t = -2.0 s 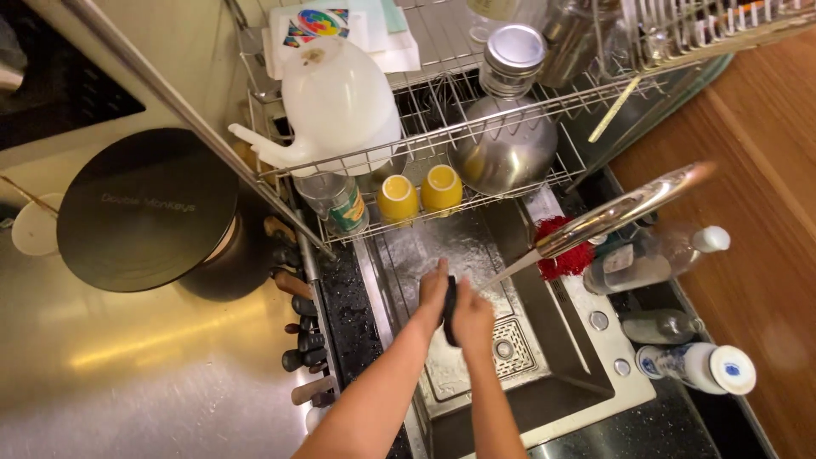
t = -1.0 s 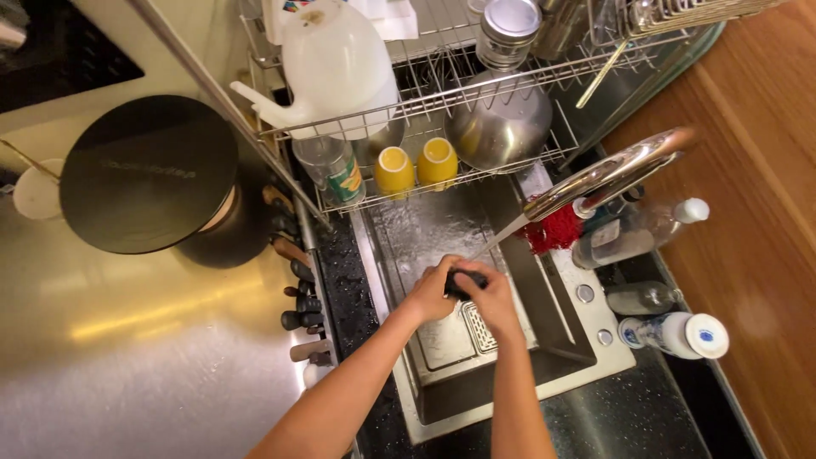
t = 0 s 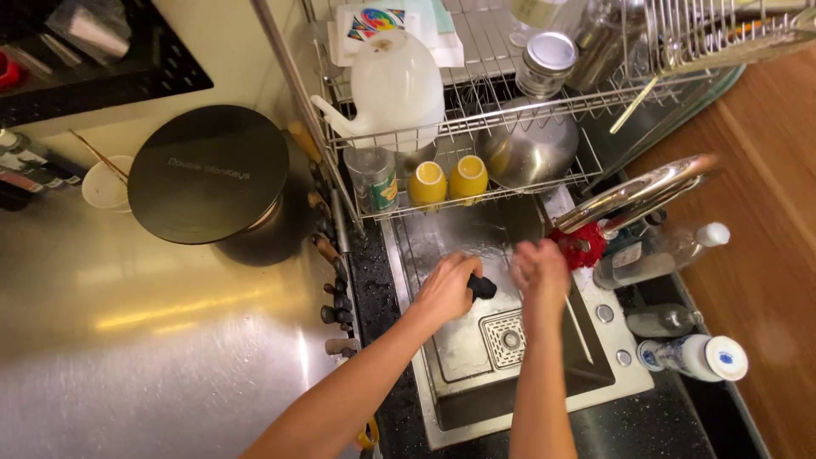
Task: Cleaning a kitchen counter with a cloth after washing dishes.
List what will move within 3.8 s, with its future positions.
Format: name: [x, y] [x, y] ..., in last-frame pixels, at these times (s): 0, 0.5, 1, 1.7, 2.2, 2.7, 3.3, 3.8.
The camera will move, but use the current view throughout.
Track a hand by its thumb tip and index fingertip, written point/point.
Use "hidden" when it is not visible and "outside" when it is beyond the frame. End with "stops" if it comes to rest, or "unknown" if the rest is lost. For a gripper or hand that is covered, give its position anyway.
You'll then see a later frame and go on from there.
dark gray cloth: [481, 286] [473, 305] [497, 319] [492, 331] [489, 339] hidden hidden hidden
left hand: [464, 290]/[475, 274] [480, 292]/[476, 281] [451, 312]/[513, 304] [470, 333]/[463, 324] [464, 345]/[497, 315] [501, 357]/[519, 354] [474, 363]/[470, 358] [491, 362]/[459, 355]
right hand: [545, 254]/[541, 242] [459, 303]/[465, 288] [482, 322]/[497, 332] [484, 331]/[484, 329] [475, 358]/[476, 358] [467, 395]/[484, 380] [490, 346]/[493, 349] [484, 338]/[491, 337]

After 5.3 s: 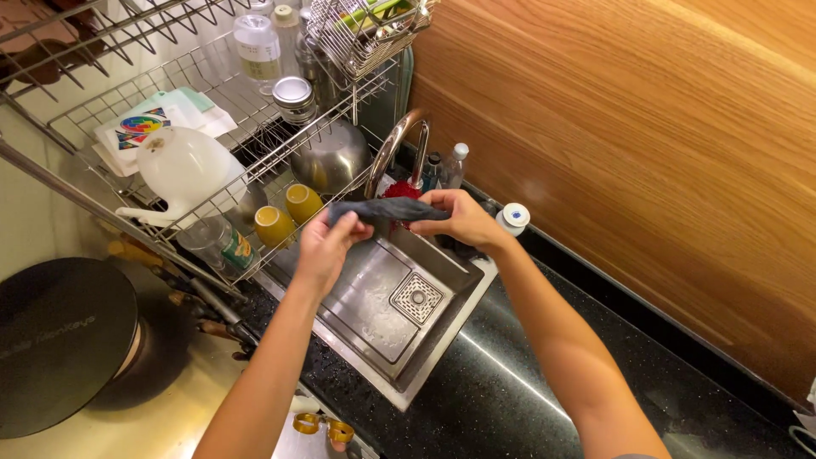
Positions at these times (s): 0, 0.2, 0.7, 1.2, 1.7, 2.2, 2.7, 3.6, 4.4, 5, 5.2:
dark gray cloth: [389, 209] [378, 204] [377, 204] [383, 213] [398, 149] [390, 163] [390, 148] [384, 149] [404, 147] stops
left hand: [356, 219]/[361, 216] [334, 196]/[343, 194] [336, 181]/[323, 172] [320, 197]/[313, 197] [326, 187]/[324, 199] [385, 194]/[369, 201] [390, 182]/[353, 145] [380, 174]/[339, 147] [396, 158]/[380, 139] [389, 254]/[375, 250] [388, 264]/[377, 260]
right hand: [415, 223]/[415, 214] [426, 233]/[431, 227] [418, 224]/[404, 226] [446, 214]/[449, 221] [453, 101]/[464, 93] [421, 108]/[421, 103] [436, 113]/[432, 134] [422, 102]/[437, 94] [451, 146]/[448, 145] [446, 186]/[469, 175] [458, 182]/[473, 166]

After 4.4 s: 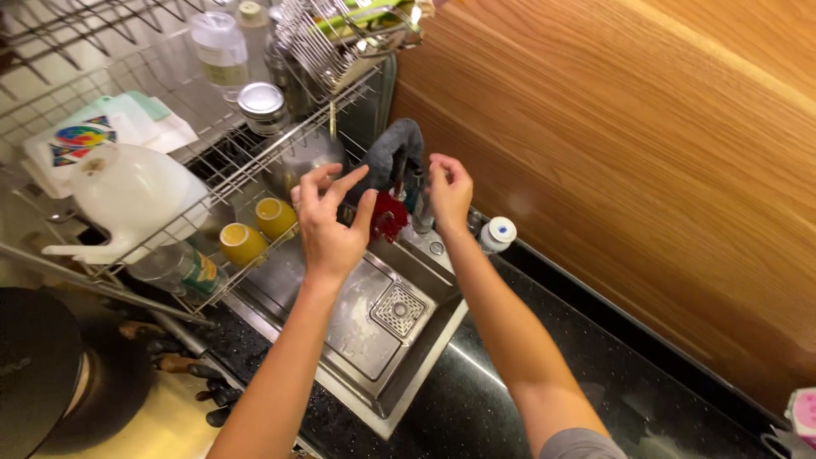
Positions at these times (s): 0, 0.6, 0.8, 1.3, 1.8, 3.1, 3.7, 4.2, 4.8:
clear plastic bottle with white cap: [422, 210] [432, 193] [435, 187] [430, 181] [417, 182] stops
small clear glass jar: hidden hidden hidden hidden [450, 234] [329, 264] [331, 264] [327, 270] [328, 262]
left hand: [371, 190]/[353, 169] [365, 282]/[350, 277] [364, 292]/[352, 287] [375, 303]/[366, 297] [380, 308]/[374, 307] [351, 281]/[324, 279] [317, 271]/[326, 268] [345, 279]/[330, 271] [322, 271]/[336, 276]
right hand: [431, 165]/[428, 163] [426, 205]/[450, 193] [438, 200]/[454, 182] [440, 204]/[454, 182] [453, 236]/[464, 232] [380, 224]/[384, 223] [371, 242]/[382, 220] [340, 248]/[345, 251] [353, 248]/[344, 246]

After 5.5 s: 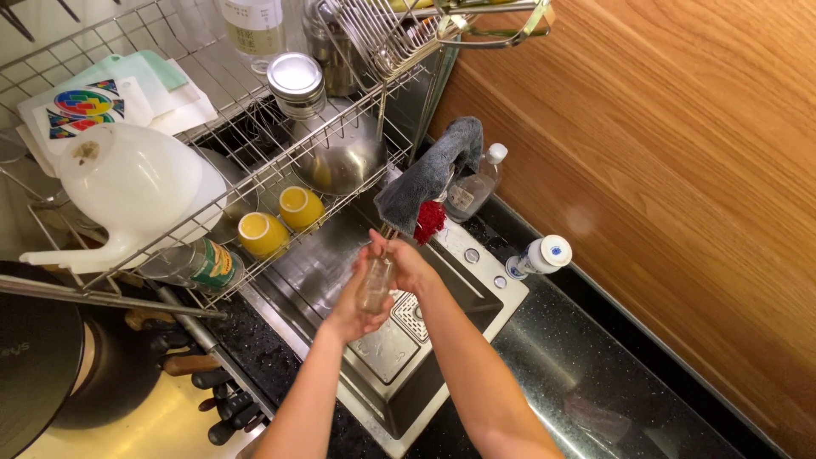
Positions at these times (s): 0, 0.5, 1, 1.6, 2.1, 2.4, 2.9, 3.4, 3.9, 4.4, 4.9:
small clear glass jar: [375, 283] [380, 270] [383, 278] [384, 248] [389, 275] [390, 259] [390, 253] [388, 256] [375, 266] [363, 270] [416, 282]
left hand: [368, 265]/[391, 289] [399, 279]/[378, 266] [399, 288]/[403, 281] [396, 265]/[390, 256] [394, 281]/[411, 282] [413, 277]/[409, 264] [403, 261]/[393, 239] [402, 267]/[387, 245] [395, 274]/[369, 258] [377, 277]/[352, 264] [334, 256]/[345, 260]
right hand: [375, 234]/[378, 252] [377, 230]/[373, 237] [377, 226]/[386, 240] [359, 257]/[363, 245] [392, 250]/[396, 240] [381, 238]/[387, 234] [384, 243]/[381, 242] [379, 247]/[379, 243] [406, 230]/[405, 230] [387, 248]/[390, 249] [407, 283]/[428, 263]

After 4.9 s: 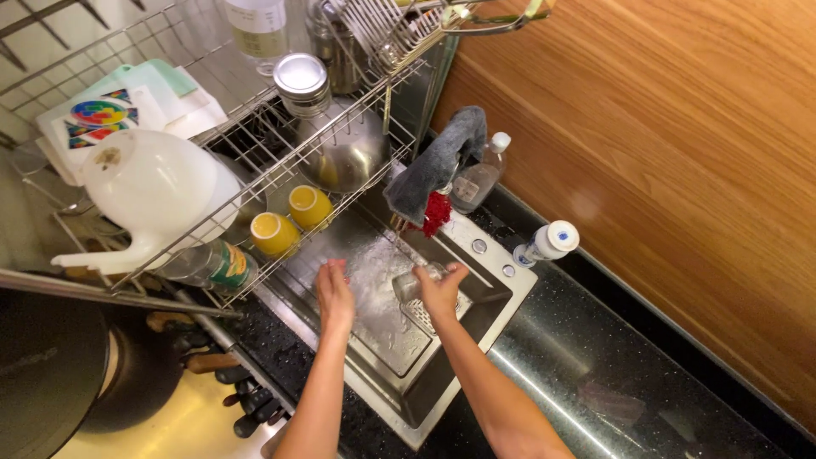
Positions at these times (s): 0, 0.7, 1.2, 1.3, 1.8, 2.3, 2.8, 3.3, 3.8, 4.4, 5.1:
small clear glass jar: [416, 283] [423, 284] [404, 297] [401, 295] [408, 292] [391, 271] [399, 262] [400, 262] [377, 269] [372, 279] [374, 275]
left hand: [331, 261]/[343, 263] [384, 261]/[382, 261] [393, 276]/[390, 291] [388, 274]/[388, 290] [380, 277]/[379, 286] [390, 270]/[385, 256] [409, 263]/[397, 245] [403, 254]/[398, 236] [356, 260]/[372, 262] [351, 264]/[352, 271] [362, 257]/[340, 254]
right hand: [407, 285]/[427, 263] [410, 293]/[430, 274] [405, 274]/[420, 267] [407, 269]/[409, 272] [404, 267]/[392, 279] [382, 290]/[389, 264] [389, 278]/[404, 248] [384, 277]/[404, 244] [388, 264]/[385, 250] [389, 251]/[383, 261] [394, 260]/[381, 265]

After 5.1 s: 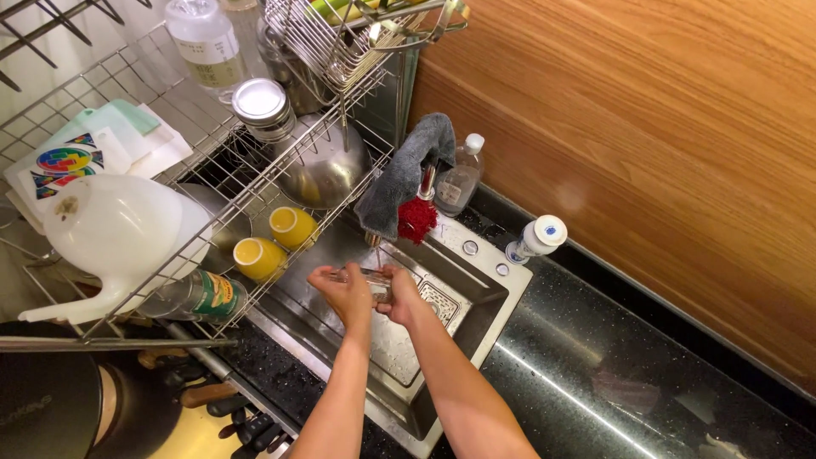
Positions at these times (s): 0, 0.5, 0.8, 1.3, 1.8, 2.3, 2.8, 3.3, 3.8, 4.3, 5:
small clear glass jar: [366, 284] [358, 281] [360, 279] [360, 289] [358, 288] [356, 285] [369, 276] [363, 271] [372, 270] [360, 276] [356, 270]
red fluffy scrubber: [417, 219] [417, 219] [417, 219] [417, 219] [417, 219] [417, 219] [417, 219] [417, 219] [420, 219] [361, 255] [386, 275]
left hand: [350, 267]/[328, 267] [340, 269]/[345, 272] [338, 265]/[342, 275] [337, 272]/[325, 282] [333, 272]/[332, 285] [354, 268]/[328, 270] [346, 251]/[366, 263] [328, 246]/[351, 254] [344, 249]/[362, 258] [339, 264]/[352, 268] [359, 254]/[352, 257]
right hand: [385, 267]/[373, 273] [377, 256]/[371, 265] [371, 277]/[370, 258] [369, 269]/[371, 271] [379, 278]/[375, 265] [379, 263]/[364, 277] [377, 281]/[379, 265] [388, 278]/[384, 262] [416, 213]/[431, 218] [372, 259]/[377, 253] [388, 261]/[390, 259]

